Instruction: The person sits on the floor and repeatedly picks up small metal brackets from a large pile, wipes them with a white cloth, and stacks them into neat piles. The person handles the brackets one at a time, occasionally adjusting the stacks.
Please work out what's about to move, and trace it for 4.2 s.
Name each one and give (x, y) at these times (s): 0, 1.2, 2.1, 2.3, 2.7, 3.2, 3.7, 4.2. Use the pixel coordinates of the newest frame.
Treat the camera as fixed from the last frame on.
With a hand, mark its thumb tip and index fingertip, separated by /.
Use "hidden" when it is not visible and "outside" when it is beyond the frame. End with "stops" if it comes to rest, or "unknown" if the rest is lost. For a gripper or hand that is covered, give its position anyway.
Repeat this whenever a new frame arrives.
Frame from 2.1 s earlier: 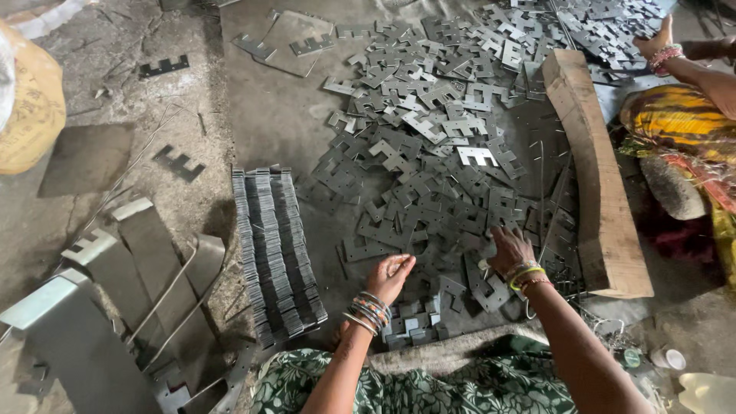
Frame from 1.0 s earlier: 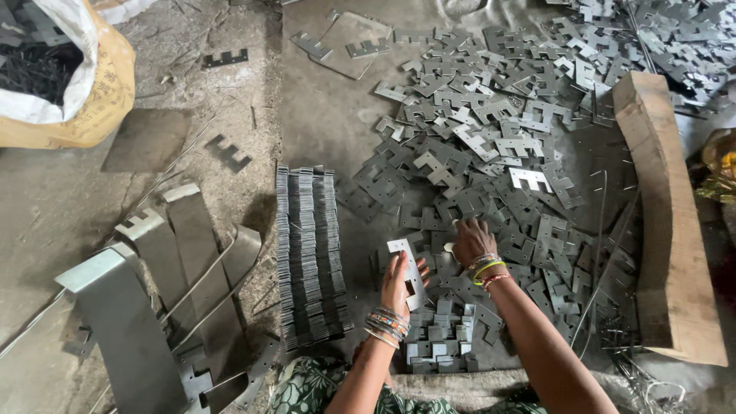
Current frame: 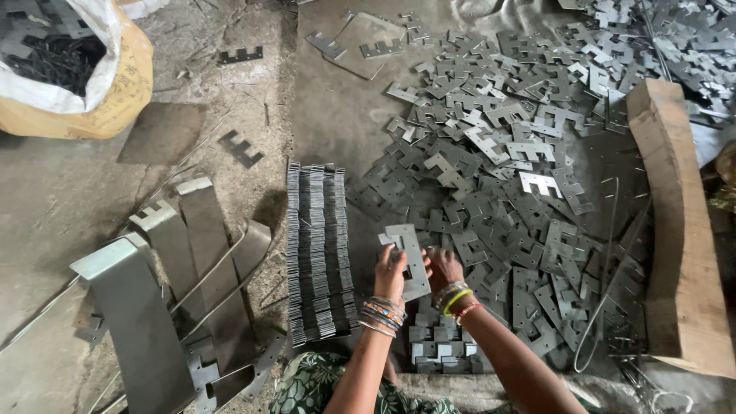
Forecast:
bunch of E-shaped metal plates: (407, 260) (424, 255) (411, 254) (412, 250) (404, 254) (401, 250) (408, 252) (407, 255)
left hand: (404, 251)/(402, 240) (403, 233)/(424, 235) (391, 235)/(417, 241) (393, 234)/(416, 240) (389, 236)/(405, 239) (382, 230)/(404, 238) (377, 229)/(411, 233) (380, 230)/(416, 239)
right hand: (420, 265)/(421, 251) (470, 223)/(459, 214) (459, 215)/(471, 216) (473, 214)/(480, 214) (449, 239)/(453, 237) (450, 236)/(445, 219) (470, 230)/(473, 216) (464, 251)/(474, 232)

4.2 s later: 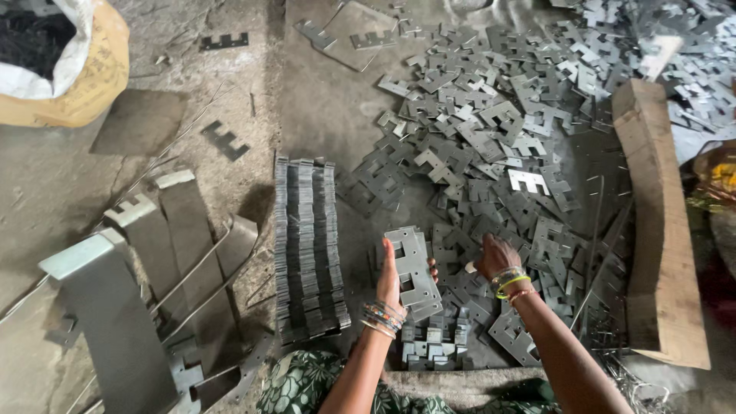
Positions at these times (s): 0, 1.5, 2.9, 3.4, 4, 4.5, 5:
bunch of E-shaped metal plates: (413, 271) (413, 263) (412, 263) (410, 263) (417, 268) (407, 255) (405, 251)
left hand: (381, 242)/(423, 251) (400, 243)/(419, 246) (394, 234)/(401, 232) (405, 240)/(412, 242) (409, 237)/(426, 245) (384, 229)/(398, 231) (374, 230)/(413, 234)
right hand: (473, 262)/(484, 240) (495, 236)/(497, 221) (449, 219)/(456, 212) (453, 251)/(462, 234) (451, 252)/(458, 236) (467, 229)/(468, 224) (432, 242)/(447, 226)

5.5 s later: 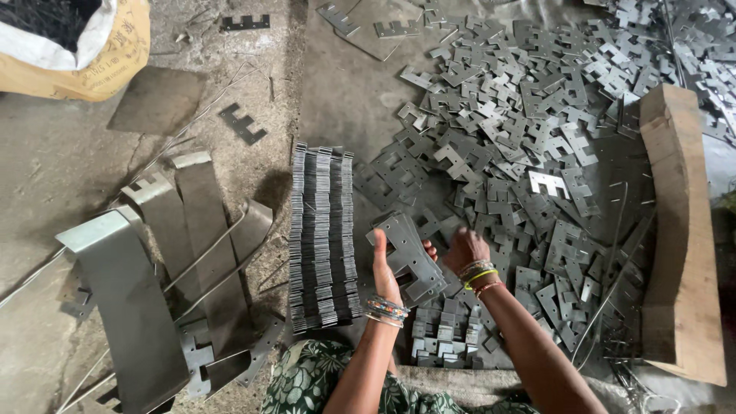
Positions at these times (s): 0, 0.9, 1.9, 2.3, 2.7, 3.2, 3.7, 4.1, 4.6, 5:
bunch of E-shaped metal plates: (409, 255) (413, 250) (429, 242) (432, 243) (431, 245) (434, 247) (442, 253) (442, 252) (450, 256) (452, 261)
left hand: (372, 232)/(418, 239) (410, 234)/(426, 237) (406, 227)/(410, 218) (421, 234)/(431, 228) (419, 236)/(437, 232) (422, 234)/(436, 234) (413, 234)/(450, 242) (431, 234)/(446, 237) (423, 233)/(449, 237) (442, 248)/(453, 242)
right hand: (446, 251)/(458, 238) (420, 221)/(417, 224) (471, 218)/(466, 200) (447, 244)/(448, 233) (469, 235)/(463, 212) (455, 238)/(473, 232) (492, 245)/(492, 222) (502, 253)/(530, 251) (510, 258)/(520, 239) (534, 311)/(530, 303)

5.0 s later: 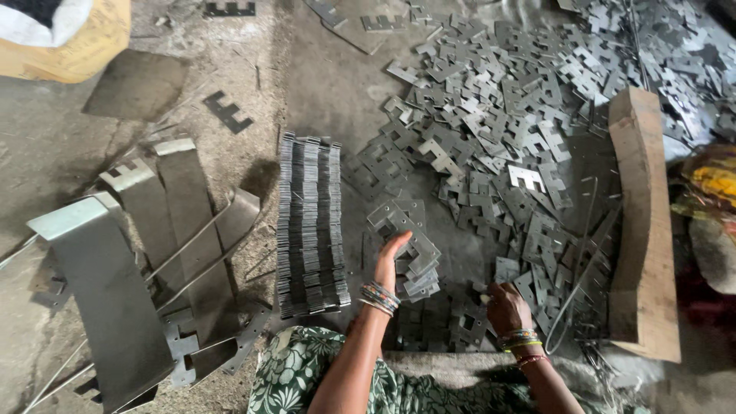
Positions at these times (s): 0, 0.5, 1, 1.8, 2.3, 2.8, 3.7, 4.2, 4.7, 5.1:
bunch of E-shaped metal plates: (412, 247) (411, 238) (414, 239) (412, 245) (469, 234) (475, 238) (460, 234) (456, 247) (425, 264) (394, 264)
wide metal strip with bent end: (106, 299) (106, 299) (106, 299) (106, 299) (106, 299) (106, 299) (106, 299) (106, 299) (67, 334) (118, 261)
left hand: (401, 234)/(413, 229) (404, 230)/(414, 225) (407, 231)/(414, 226) (399, 223)/(409, 226) (466, 259)/(453, 232) (478, 222)/(454, 221) (435, 193)/(439, 182) (426, 262)/(402, 228) outside outside/(165, 381)
right hand: (493, 297)/(489, 290) (465, 238)/(462, 232) (486, 219)/(487, 218) (456, 226)/(452, 207) (475, 256)/(503, 217) (478, 256)/(492, 221) (458, 256)/(466, 215) (463, 262)/(462, 223) (440, 287)/(446, 244) (399, 290)/(414, 250)

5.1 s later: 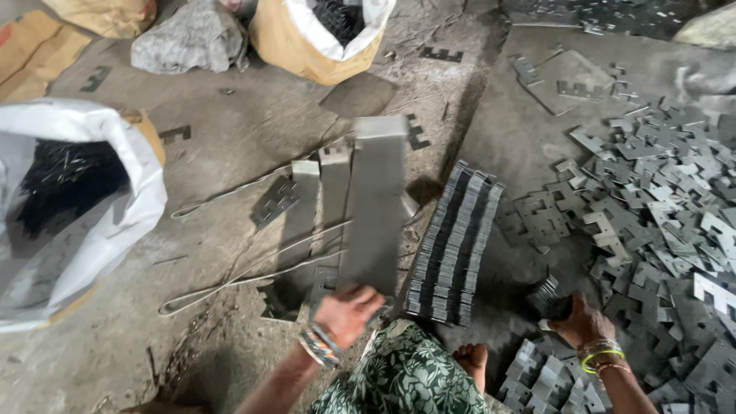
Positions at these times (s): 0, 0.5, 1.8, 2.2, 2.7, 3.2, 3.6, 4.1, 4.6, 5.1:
bunch of E-shaped metal plates: (550, 299) (492, 258) (459, 162) stops
short stack of E-shaped metal plates: (547, 383) (547, 383) (517, 393) (498, 401) (520, 368) (531, 345) (537, 322) (456, 196) (448, 166) (453, 186)
wide metal strip with bent end: (375, 209) (460, 245) (467, 260) (485, 254) (485, 254) (485, 254) (485, 254) (442, 220) (434, 216) (432, 240)
left hand: (362, 312)/(378, 294) (442, 335)/(445, 334) (441, 331)/(450, 330) (512, 387)/(532, 353) (519, 362)/(547, 345) (525, 336)/(541, 308) (502, 292)/(490, 272) (442, 303)/(432, 288) (436, 294)/(422, 277) (555, 346)/(547, 307)
right hand: (545, 323)/(569, 296) (492, 280)/(520, 259) outside/(543, 365) outside/(520, 393) (545, 383)/(544, 354) (551, 360)/(582, 336) (538, 329)/(550, 314) (455, 211)/(450, 188) (450, 178)/(454, 146) (685, 411)/outside

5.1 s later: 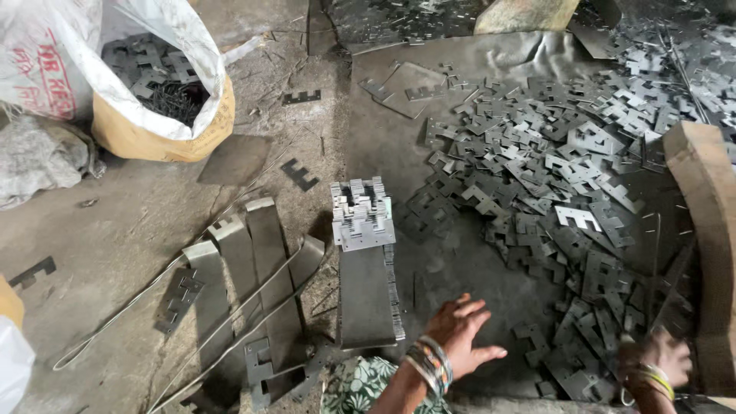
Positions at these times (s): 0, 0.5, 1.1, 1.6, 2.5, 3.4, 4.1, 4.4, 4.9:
long bent wire loop: (655, 305) (569, 277) (475, 247) (600, 270) (634, 383) (653, 304) stops
left hand: (497, 354)/(480, 316) (510, 332)/(492, 305) (492, 327)/(477, 299) (494, 350)/(483, 316) (472, 338)/(465, 314) (479, 335)/(479, 332) (462, 308)/(461, 304) (502, 375)/(489, 365) (513, 390)/(483, 365)
right hand: (623, 344)/(659, 350) (566, 299)/(579, 286) (503, 274)/(492, 256) (613, 302)/(606, 277) (630, 402)/(637, 387) (522, 359)/(515, 339) (586, 362)/(581, 351) (544, 364)/(543, 347) (530, 336)/(535, 321)

